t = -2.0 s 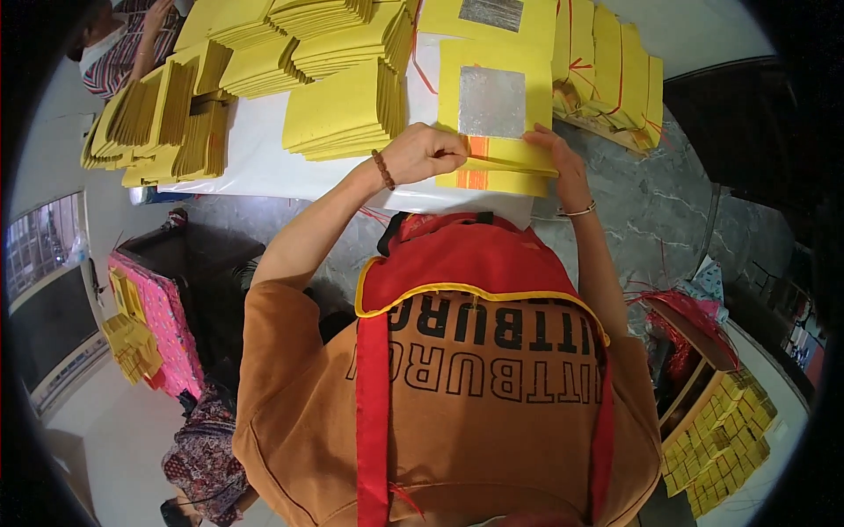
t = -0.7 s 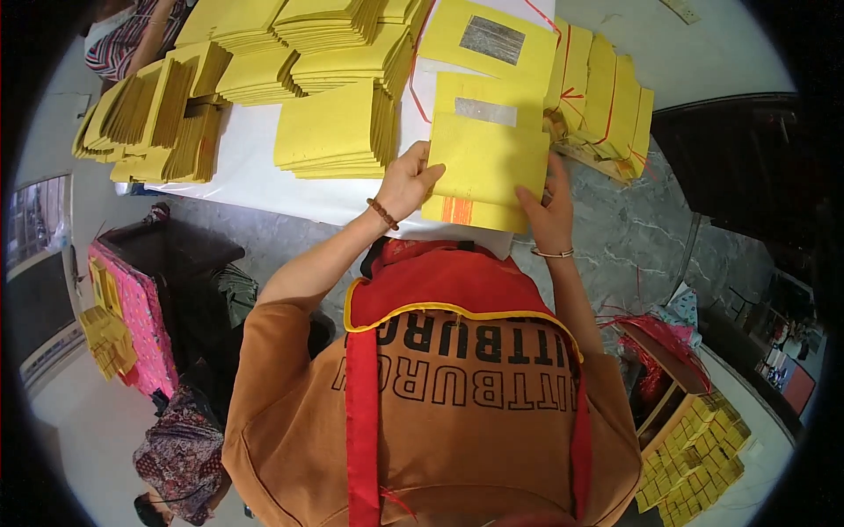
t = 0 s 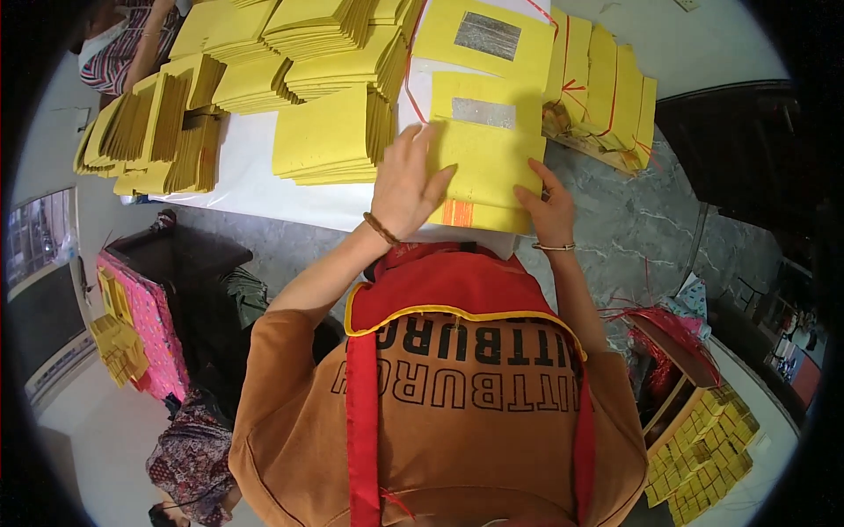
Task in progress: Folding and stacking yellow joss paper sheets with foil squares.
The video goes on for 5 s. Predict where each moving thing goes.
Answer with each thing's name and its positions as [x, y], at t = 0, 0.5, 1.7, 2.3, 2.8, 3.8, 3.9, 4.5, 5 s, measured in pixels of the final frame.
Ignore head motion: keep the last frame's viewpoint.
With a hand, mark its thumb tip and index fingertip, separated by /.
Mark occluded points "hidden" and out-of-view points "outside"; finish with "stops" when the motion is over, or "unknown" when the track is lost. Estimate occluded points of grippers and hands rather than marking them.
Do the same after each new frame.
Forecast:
yellow joss paper sheets: [485, 163] [499, 159] [335, 130] hidden hidden hidden hidden hidden hidden
stack of folded yellow joss paper: [328, 134] [328, 134] [328, 134] [345, 140] [341, 141] [314, 162] [301, 166] [291, 155] [282, 154]
left hand: [443, 169]/[424, 122] [493, 195]/[500, 153] [332, 159]/[345, 127] [321, 135]/[307, 133] [325, 134]/[333, 133] [317, 202]/[297, 138] [269, 203]/[275, 138] [304, 194]/[269, 137] [302, 172]/[295, 140]
right hand: [517, 189]/[527, 163] [490, 216]/[506, 182] [455, 174]/[453, 145] [376, 142]/[397, 110] [387, 144]/[398, 111] [350, 193]/[378, 141] [358, 180]/[369, 152] [387, 134]/[412, 108] [339, 148]/[344, 119]

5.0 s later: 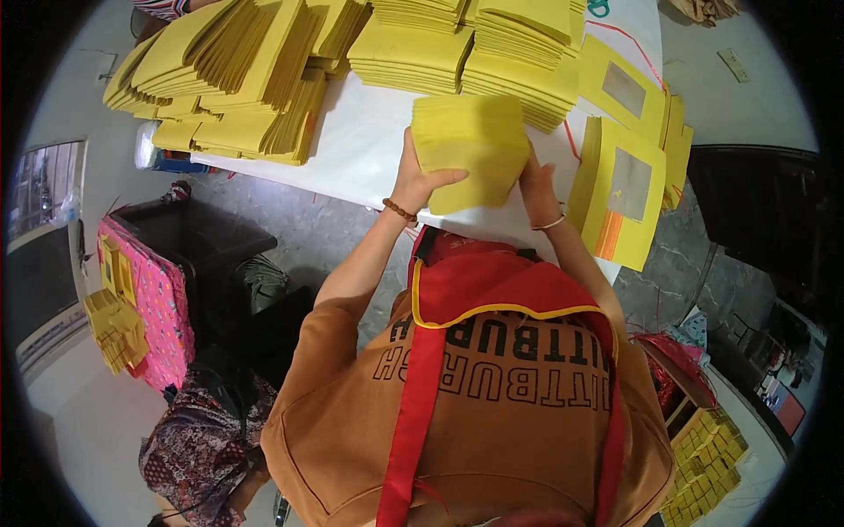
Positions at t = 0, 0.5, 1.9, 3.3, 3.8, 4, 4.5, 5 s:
stack of folded yellow joss paper: [470, 150] [531, 166] [527, 175] [369, 116] [382, 109] stops
left hand: [463, 174]/[440, 133] [492, 155]/[495, 128] [508, 179]/[492, 133] [352, 129]/[352, 123] [365, 120]/[366, 120] [375, 122]/[375, 123] [325, 113]/[326, 115] [437, 187]/[453, 180]

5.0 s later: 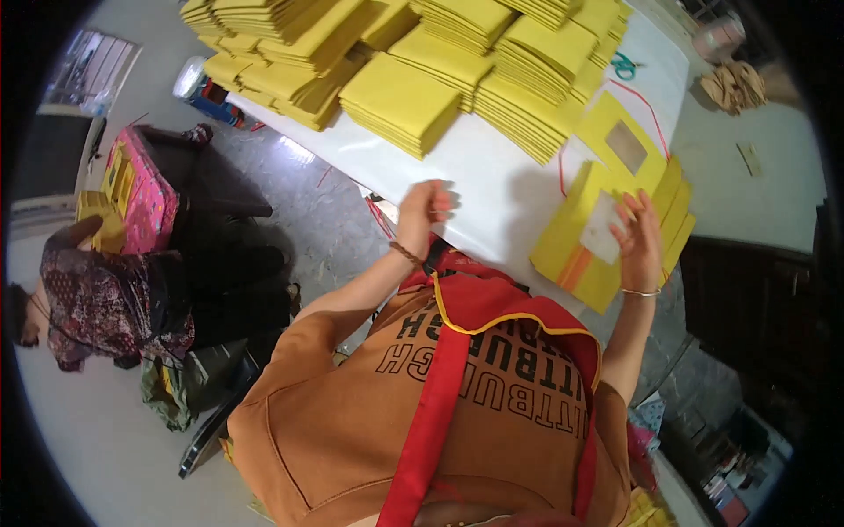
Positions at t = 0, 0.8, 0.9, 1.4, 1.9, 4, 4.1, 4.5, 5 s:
pile of unfolded foil joss paper: [591, 237] [608, 245] [623, 255] [636, 312] stops
left hand: [425, 182]/[442, 182] [544, 203]/[546, 200] [550, 223]/[550, 200] [550, 271]/[562, 265] [552, 249]/[550, 245] [546, 277]/[564, 268] [547, 276]/[564, 268] [555, 257]/[564, 254] [562, 260]/[568, 253]
right hand: [645, 211]/[635, 189] [620, 259]/[620, 244] [619, 269]/[632, 253] [596, 276]/[592, 270] [619, 283]/[600, 262] [599, 279]/[599, 267] stops

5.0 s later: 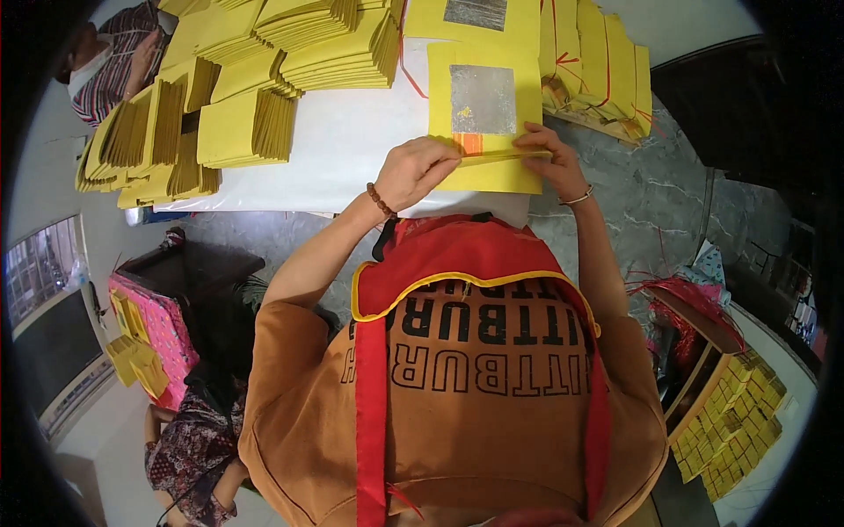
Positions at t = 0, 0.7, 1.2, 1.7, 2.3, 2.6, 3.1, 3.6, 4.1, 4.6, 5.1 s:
yellow joss paper sheets: [485, 109] [486, 112] [485, 111] [486, 110] [486, 107] [489, 111] [481, 149] [481, 124] [481, 121] [482, 117] [490, 112]
left hand: [454, 166]/[459, 154] [451, 163]/[452, 164] [451, 164]/[453, 166] [467, 195]/[488, 168] [462, 159]/[463, 150] [441, 148]/[452, 119] [429, 186]/[449, 172] [437, 141]/[434, 127] [434, 138]/[413, 107] [434, 129]/[413, 95] [501, 155]/[499, 111]
right hand: [524, 163]/[519, 141] [523, 164]/[516, 137] [526, 171]/[517, 143] [522, 145]/[519, 132] [526, 146]/[523, 130] [526, 148]/[522, 132] [529, 194]/[524, 161] [518, 153]/[522, 129] [517, 146]/[521, 126] [517, 142]/[521, 127] [503, 163]/[515, 130]

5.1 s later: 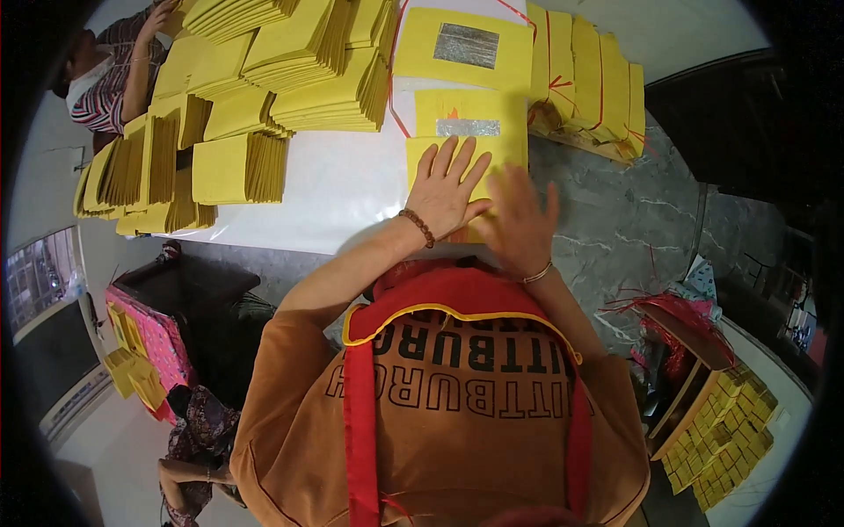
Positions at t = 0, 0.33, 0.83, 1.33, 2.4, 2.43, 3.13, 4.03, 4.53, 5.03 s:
yellow joss paper sheets: [472, 171] [471, 169] [464, 175] [354, 193] stops
yellow joss paper sheets: hidden hidden hidden hidden [470, 170] [470, 170] [469, 165] [471, 210] [475, 176] [473, 177]
left hand: [486, 202]/[484, 158] [481, 212]/[487, 167] [477, 190]/[495, 162] [367, 218]/[373, 188] [440, 224]/[441, 217] [440, 222]/[438, 216] [437, 212]/[438, 213] [417, 219]/[447, 212] [431, 186]/[430, 188] [432, 192]/[414, 160]
right hand: [487, 212]/[499, 179] [471, 227]/[485, 185] [532, 190]/[529, 171] [536, 196]/[532, 183] [524, 189]/[509, 189] [527, 186]/[510, 188] [531, 183]/[511, 185] [515, 235]/[504, 218] [510, 190]/[515, 167] [505, 200]/[511, 173]

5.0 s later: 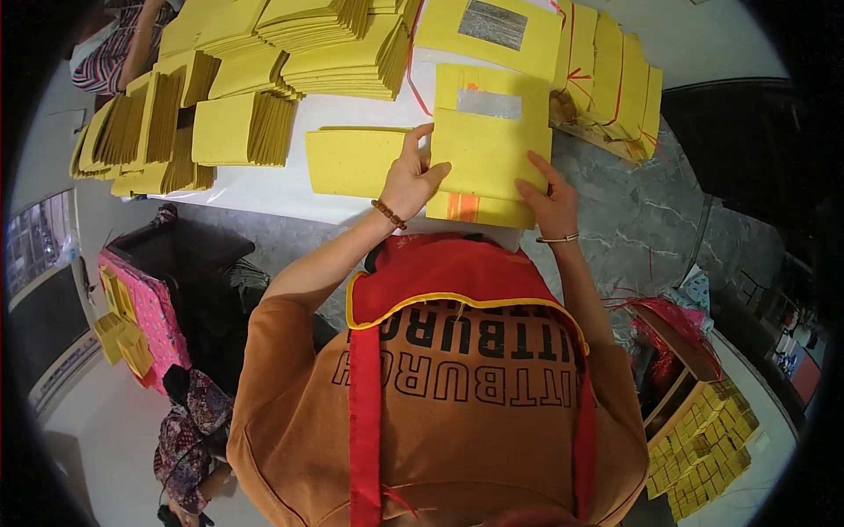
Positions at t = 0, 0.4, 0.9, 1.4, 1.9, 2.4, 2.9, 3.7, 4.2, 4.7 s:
yellow joss paper sheets: [491, 157] [493, 159] [498, 157] [493, 160] [359, 163] [363, 160] [359, 164] stops
left hand: [445, 167]/[430, 133] [486, 167]/[488, 125] [500, 189]/[504, 144] [487, 178]/[509, 146] [362, 189]/[382, 163] [364, 194]/[381, 167] [374, 192]/[382, 165] [447, 199]/[445, 196] [445, 181]/[445, 183] [447, 183]/[447, 188]
right hand: [519, 184]/[527, 157] [519, 183]/[529, 155] [495, 223]/[510, 184] [570, 184]/[567, 157] [551, 183]/[546, 168] [531, 194]/[528, 180] [509, 202]/[510, 182] [535, 180]/[514, 177] [520, 204]/[518, 172] [519, 199]/[516, 176]

